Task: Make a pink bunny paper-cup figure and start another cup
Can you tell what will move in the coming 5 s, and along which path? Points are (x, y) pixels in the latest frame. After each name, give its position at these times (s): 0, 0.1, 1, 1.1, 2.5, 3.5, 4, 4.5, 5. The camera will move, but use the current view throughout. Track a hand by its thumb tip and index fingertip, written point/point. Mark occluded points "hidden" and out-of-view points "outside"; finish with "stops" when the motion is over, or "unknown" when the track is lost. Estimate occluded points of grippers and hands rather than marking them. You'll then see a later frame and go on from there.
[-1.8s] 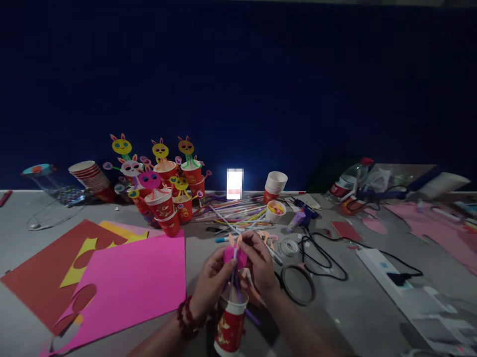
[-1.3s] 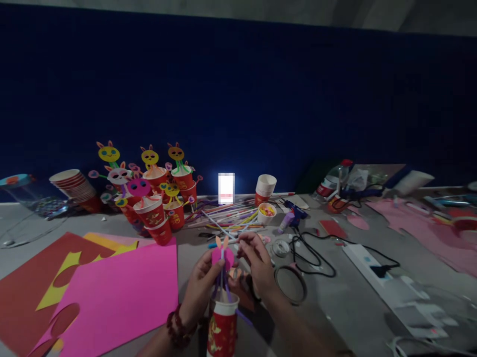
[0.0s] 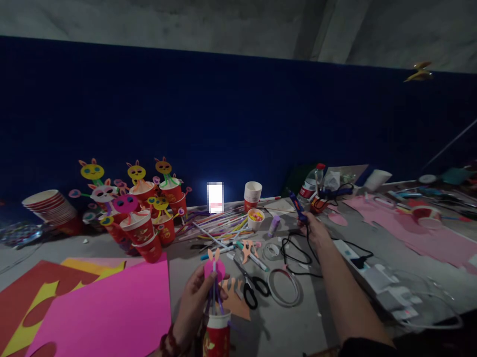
red paper-cup figure with pink bunny head: (218, 321) (218, 321) (214, 334) stops
blue hot glue gun: (298, 208) (301, 206) (252, 257) (247, 262) (241, 265) (241, 262) (251, 259) (240, 267) (238, 266)
right hand: (299, 211)/(298, 211) (301, 211)/(299, 211) (254, 277)/(262, 286) (248, 279)/(248, 280) (241, 274)/(252, 296) (240, 271)/(247, 286) (249, 267)/(255, 283) (240, 278)/(249, 292) (239, 276)/(239, 277)

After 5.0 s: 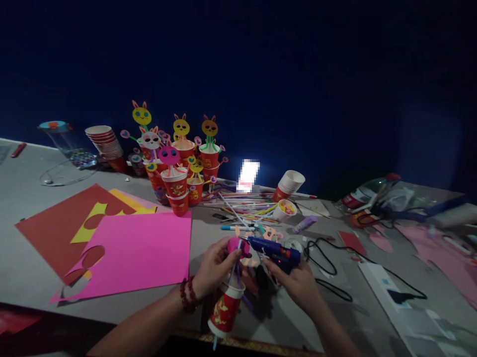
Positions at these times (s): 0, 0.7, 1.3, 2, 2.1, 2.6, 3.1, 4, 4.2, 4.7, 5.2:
blue hot glue gun: (277, 253) (276, 254) (277, 255) (278, 255) (278, 255) (278, 256) (281, 259) (274, 231) (274, 230) (272, 232) (270, 231)
right hand: (265, 259)/(261, 259) (265, 259)/(261, 257) (267, 260)/(264, 259) (268, 259)/(266, 255) (269, 261)/(267, 256) (268, 261)/(268, 254) (272, 266)/(272, 258) (254, 240)/(256, 238) (254, 239)/(255, 237) stops

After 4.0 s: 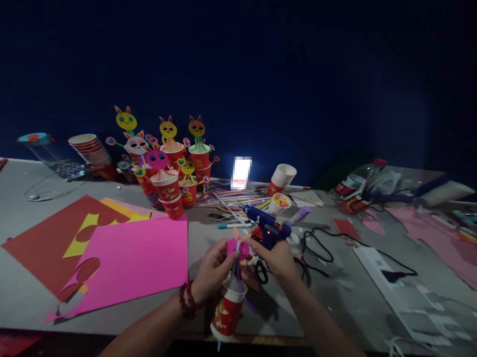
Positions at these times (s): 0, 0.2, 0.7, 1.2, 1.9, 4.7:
blue hot glue gun: (268, 225) (268, 224) (266, 226) (264, 225) (273, 223) (283, 261)
right hand: (248, 236)/(251, 234) (248, 235)/(250, 233) (248, 235)/(249, 233) (247, 235)/(247, 235) (255, 235)/(254, 233) (270, 265)/(271, 262)

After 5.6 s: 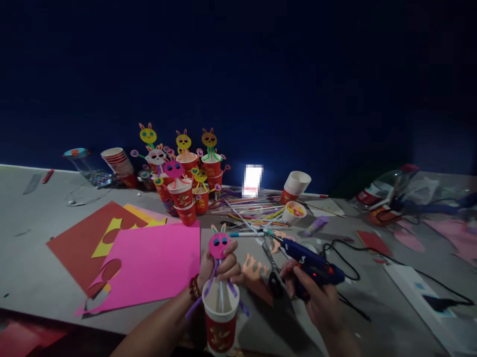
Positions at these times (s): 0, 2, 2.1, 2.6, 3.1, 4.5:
red paper-cup figure with pink bunny head: (221, 305) (221, 302) (221, 305) (228, 284) (249, 258) (245, 260)
blue hot glue gun: (313, 264) (331, 225) stops
left hand: (225, 239)/(225, 256) (230, 245)/(233, 262) (230, 246)/(232, 263) (222, 233)/(235, 234) (249, 278)/(250, 240) (246, 275)/(241, 239)
right hand: (293, 266)/(287, 271) (339, 223)/(340, 221) (322, 238)/(320, 232) (227, 317)/(228, 271) (243, 280)/(246, 250) (281, 266)/(265, 249)

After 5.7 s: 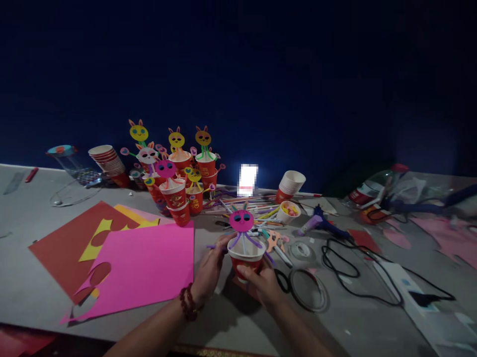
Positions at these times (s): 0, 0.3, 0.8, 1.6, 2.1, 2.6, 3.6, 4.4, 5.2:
red paper-cup figure with pink bunny head: (246, 255) (247, 252) (248, 257) (246, 260) (246, 259) (245, 256) (243, 260) (241, 262) (245, 273)
right hand: (239, 266)/(241, 249) (239, 265)/(241, 248) (240, 270)/(241, 248) (236, 273)/(237, 249) (235, 273)/(236, 254) (237, 272)/(235, 254) (240, 276)/(234, 258) (271, 267)/(263, 237) (270, 282)/(263, 270)

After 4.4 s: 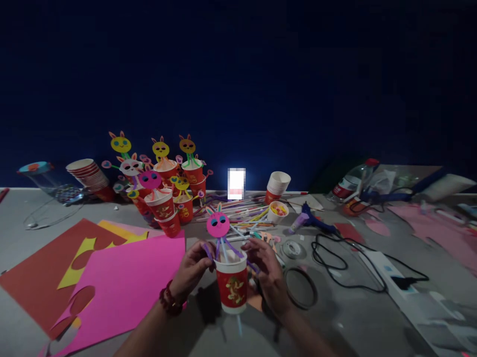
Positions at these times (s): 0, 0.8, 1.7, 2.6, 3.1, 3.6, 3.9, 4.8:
red paper-cup figure with pink bunny head: (231, 268) (236, 279) (233, 281) (234, 283) (234, 280) (236, 280) (235, 275) (224, 257)
left hand: (210, 260)/(209, 257) (212, 265)/(215, 261) (210, 271)/(217, 270) (213, 271)/(218, 271) (218, 265)/(217, 258) (222, 266)/(229, 259) (221, 260)/(230, 253) (222, 266)/(221, 236)
right hand: (259, 270)/(251, 241) (261, 285)/(253, 274) (265, 290)/(259, 286) (248, 269)/(246, 264) (247, 265)/(247, 258) (246, 263)/(247, 255) (244, 261)/(246, 254) (244, 263)/(244, 262)

